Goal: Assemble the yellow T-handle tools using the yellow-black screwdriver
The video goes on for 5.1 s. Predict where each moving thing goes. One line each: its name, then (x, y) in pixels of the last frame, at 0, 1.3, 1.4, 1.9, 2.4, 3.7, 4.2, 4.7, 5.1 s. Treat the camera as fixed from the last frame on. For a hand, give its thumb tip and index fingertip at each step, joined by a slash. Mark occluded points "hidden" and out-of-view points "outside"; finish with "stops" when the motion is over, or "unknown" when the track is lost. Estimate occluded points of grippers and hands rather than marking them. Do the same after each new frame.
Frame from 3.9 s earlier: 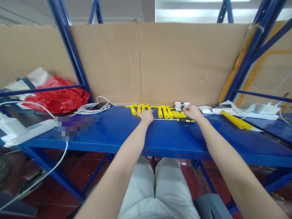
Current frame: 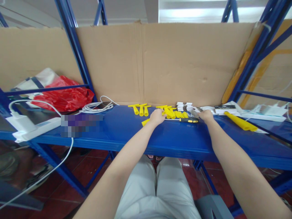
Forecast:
metal scraper blade: hidden (169, 109) (169, 109) (169, 109) (171, 109) (176, 114) (174, 112) stops
left hand: (165, 115)/(165, 113) (165, 113)/(164, 110) (165, 113)/(164, 110) (164, 114)/(167, 109) (166, 114)/(170, 111) (170, 117)/(178, 112) (168, 115)/(172, 111) stops

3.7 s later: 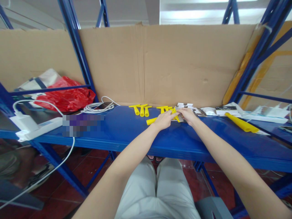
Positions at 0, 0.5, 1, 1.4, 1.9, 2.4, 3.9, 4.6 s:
yellow plastic clamp plate: hidden hidden hidden hidden hidden hidden (177, 107) (173, 112)
left hand: (170, 118)/(179, 113) (168, 115)/(173, 111) (168, 115)/(173, 110) (168, 115)/(173, 111) (168, 115)/(173, 111) (169, 115)/(173, 111) (168, 116)/(170, 108) (168, 116)/(169, 111)
right hand: (174, 110)/(177, 111) (187, 114)/(185, 115) (185, 116)/(188, 115) (184, 117)/(189, 114) (187, 118)/(187, 115) (186, 116)/(187, 114) (174, 105)/(179, 108) (169, 109)/(174, 113)

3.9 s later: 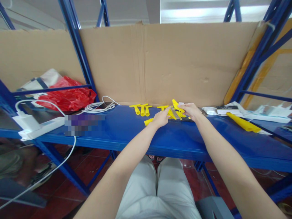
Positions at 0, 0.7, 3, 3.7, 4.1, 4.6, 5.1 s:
yellow plastic clamp plate: (177, 106) (173, 112) (173, 114) (174, 115) stops
left hand: (168, 116)/(170, 108) (168, 115)/(170, 111) (168, 117)/(172, 114) stops
right hand: (174, 104)/(179, 108) (170, 109)/(174, 112) (195, 114)/(193, 116) unknown

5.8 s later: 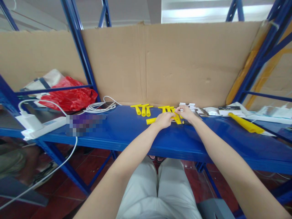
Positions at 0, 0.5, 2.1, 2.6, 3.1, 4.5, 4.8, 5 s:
yellow T-handle scraper body: (162, 119) (162, 119) (159, 118) (159, 118) (160, 118) (160, 118) (160, 115) (160, 111)
yellow plastic clamp plate: (177, 118) (177, 118) (174, 112) (174, 112) (175, 112) (175, 112) (174, 108) (164, 96)
left hand: (172, 118)/(175, 116) (172, 119)/(175, 117) (167, 116)/(170, 108) (168, 116)/(171, 108) (168, 117)/(172, 108) (169, 117)/(172, 108) (168, 113)/(171, 104) (165, 105)/(167, 101)
right hand: (174, 111)/(174, 113) (176, 111)/(175, 113) (178, 110)/(178, 113) (195, 115)/(195, 115) (194, 117)/(193, 117) (193, 119)/(194, 120) (194, 118)/(194, 119) (196, 116)/(195, 117)

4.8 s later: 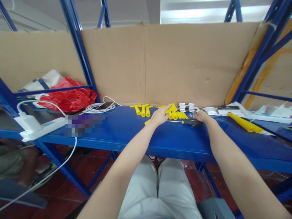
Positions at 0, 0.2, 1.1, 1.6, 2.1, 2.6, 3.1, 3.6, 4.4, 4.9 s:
yellow T-handle scraper body: (160, 116) (160, 111) (161, 122) (161, 122) (161, 122) (162, 122) (161, 122) (161, 122) (158, 121) (157, 121)
yellow plastic clamp plate: (173, 108) (164, 96) (165, 108) (166, 108) (167, 108) (168, 107) (168, 108) (168, 107) (163, 106) (160, 107)
left hand: (167, 113)/(171, 104) (165, 105)/(167, 101) (167, 114)/(166, 112) (167, 114)/(167, 112) (168, 115)/(168, 113) (171, 115)/(171, 113) (171, 116)/(171, 113) (170, 115)/(170, 113) (165, 113)/(165, 111) (164, 113)/(162, 110)
right hand: (193, 118)/(193, 119) (195, 116)/(194, 117) (193, 117)/(192, 119) (192, 118)/(191, 120) (186, 111)/(186, 111) (173, 113)/(176, 108) (173, 113)/(175, 107) (172, 110)/(175, 106) (175, 112)/(180, 110) (192, 128)/(195, 123)

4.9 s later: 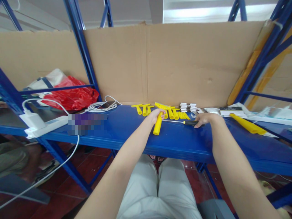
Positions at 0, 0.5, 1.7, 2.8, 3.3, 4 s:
yellow-black screwdriver: (186, 122) (184, 109) (209, 101) (208, 101) (208, 101) (202, 99)
right hand: (194, 128)/(197, 123) (190, 108)/(195, 108) (226, 91)/(227, 96) (225, 92)/(227, 96) (224, 93)/(226, 96) (217, 86)/(217, 94)

